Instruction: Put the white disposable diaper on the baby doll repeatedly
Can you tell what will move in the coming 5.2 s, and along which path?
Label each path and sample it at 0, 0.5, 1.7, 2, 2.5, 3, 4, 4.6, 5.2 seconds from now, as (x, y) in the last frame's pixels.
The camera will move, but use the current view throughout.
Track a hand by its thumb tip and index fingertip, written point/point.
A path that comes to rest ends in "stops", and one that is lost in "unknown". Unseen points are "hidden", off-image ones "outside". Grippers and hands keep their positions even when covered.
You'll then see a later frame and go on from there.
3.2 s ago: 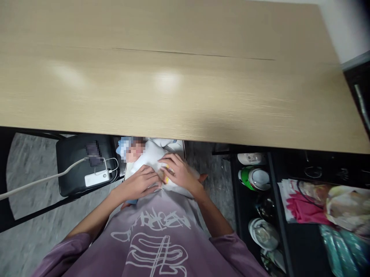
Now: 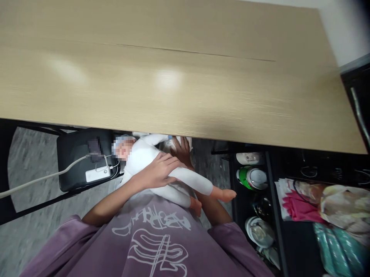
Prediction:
baby doll in white outfit: (146, 162) (146, 161) (144, 165) (145, 167) (148, 177) (171, 186) (179, 95) (178, 70) (176, 37)
white disposable diaper: (179, 146) (177, 147) (181, 160) stops
left hand: (181, 178)/(185, 169) (181, 180)/(184, 169) (175, 191)/(185, 182) (173, 193)/(182, 182) (129, 183)/(116, 175) (135, 182)/(127, 167) (151, 93)/(140, 83) (151, 61)/(138, 65) (135, 35)/(127, 51)
right hand: (172, 146)/(172, 137) (173, 140)/(175, 135) (158, 150)/(154, 142) (155, 152)/(153, 143) (147, 157)/(140, 146) (188, 171)/(184, 153) (208, 95)/(216, 85) (202, 73)/(212, 68) (197, 48)/(209, 37)

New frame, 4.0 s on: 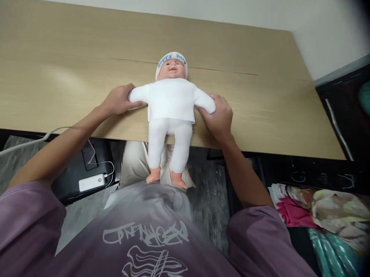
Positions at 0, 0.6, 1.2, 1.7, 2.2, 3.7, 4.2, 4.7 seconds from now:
baby doll in white outfit: (172, 106) (171, 82) (168, 53) (170, 51) (168, 48) stops
white disposable diaper: (180, 171) (180, 171) (180, 171) (180, 171) (180, 171) (171, 165) stops
left hand: (145, 104)/(135, 94) (145, 75)/(134, 78) (131, 51)/(123, 65) (121, 69)/(113, 75) (138, 102)/(140, 101) unknown
right hand: (198, 106)/(205, 97) (193, 85)/(202, 81) (188, 63)/(198, 54) (198, 63)/(206, 51) (204, 97)/(213, 83) (185, 169)/(183, 166) (181, 170)/(179, 168) (188, 170)/(190, 167)

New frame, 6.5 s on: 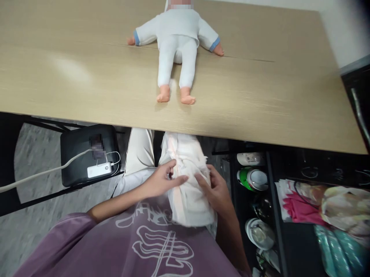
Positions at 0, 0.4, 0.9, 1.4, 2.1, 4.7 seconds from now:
baby doll in white outfit: (178, 30) (178, 30) (178, 30) (178, 30) (178, 30) (175, 21)
white disposable diaper: (187, 177) (183, 144) (171, 146) (171, 148) (167, 124) (170, 76)
left hand: (190, 178)/(186, 172) (177, 161)/(168, 157) (169, 157)/(159, 152) (168, 162)/(162, 155) (154, 98)/(169, 89) (195, 59)/(200, 47)
right hand: (195, 174)/(196, 171) (188, 159)/(193, 157) (183, 150)/(196, 140) (161, 131)/(164, 110) (160, 130)/(163, 113) (184, 62)/(197, 27)

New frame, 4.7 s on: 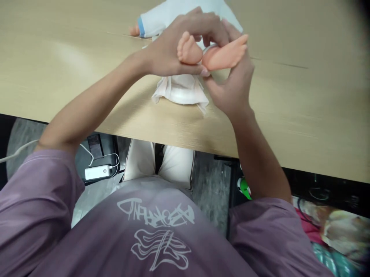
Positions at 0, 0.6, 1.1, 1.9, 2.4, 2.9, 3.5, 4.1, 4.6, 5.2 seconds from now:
baby doll in white outfit: (194, 12) (191, 24) (191, 24) (194, 43) stops
white disposable diaper: (180, 85) (180, 85) (180, 85) (181, 83) (185, 62) (190, 36) (186, 62) (184, 72) (185, 71) (182, 72)
left hand: (218, 73)/(225, 52) (159, 101)/(167, 89) (155, 102)/(166, 96) (166, 106)/(168, 92) (175, 48)/(172, 49) outside/(172, 17) (183, 23)/(179, 27) (208, 74)/(215, 51) (208, 77)/(222, 50) (208, 74)/(217, 50)
right hand: (200, 70)/(223, 21) (208, 94)/(199, 89) (206, 97)/(196, 94) (192, 112)/(196, 91) (210, 76)/(204, 74) outside/(207, 20) (218, 34)/(217, 49) (210, 74)/(219, 78) (224, 65)/(225, 79) (209, 42)/(204, 55)

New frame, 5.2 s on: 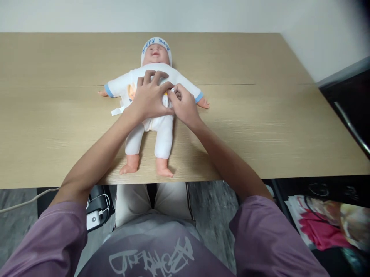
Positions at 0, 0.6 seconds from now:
left hand: (174, 109)/(175, 90) (146, 79)/(142, 79)
right hand: (166, 87)/(166, 94) (165, 106)/(159, 90)

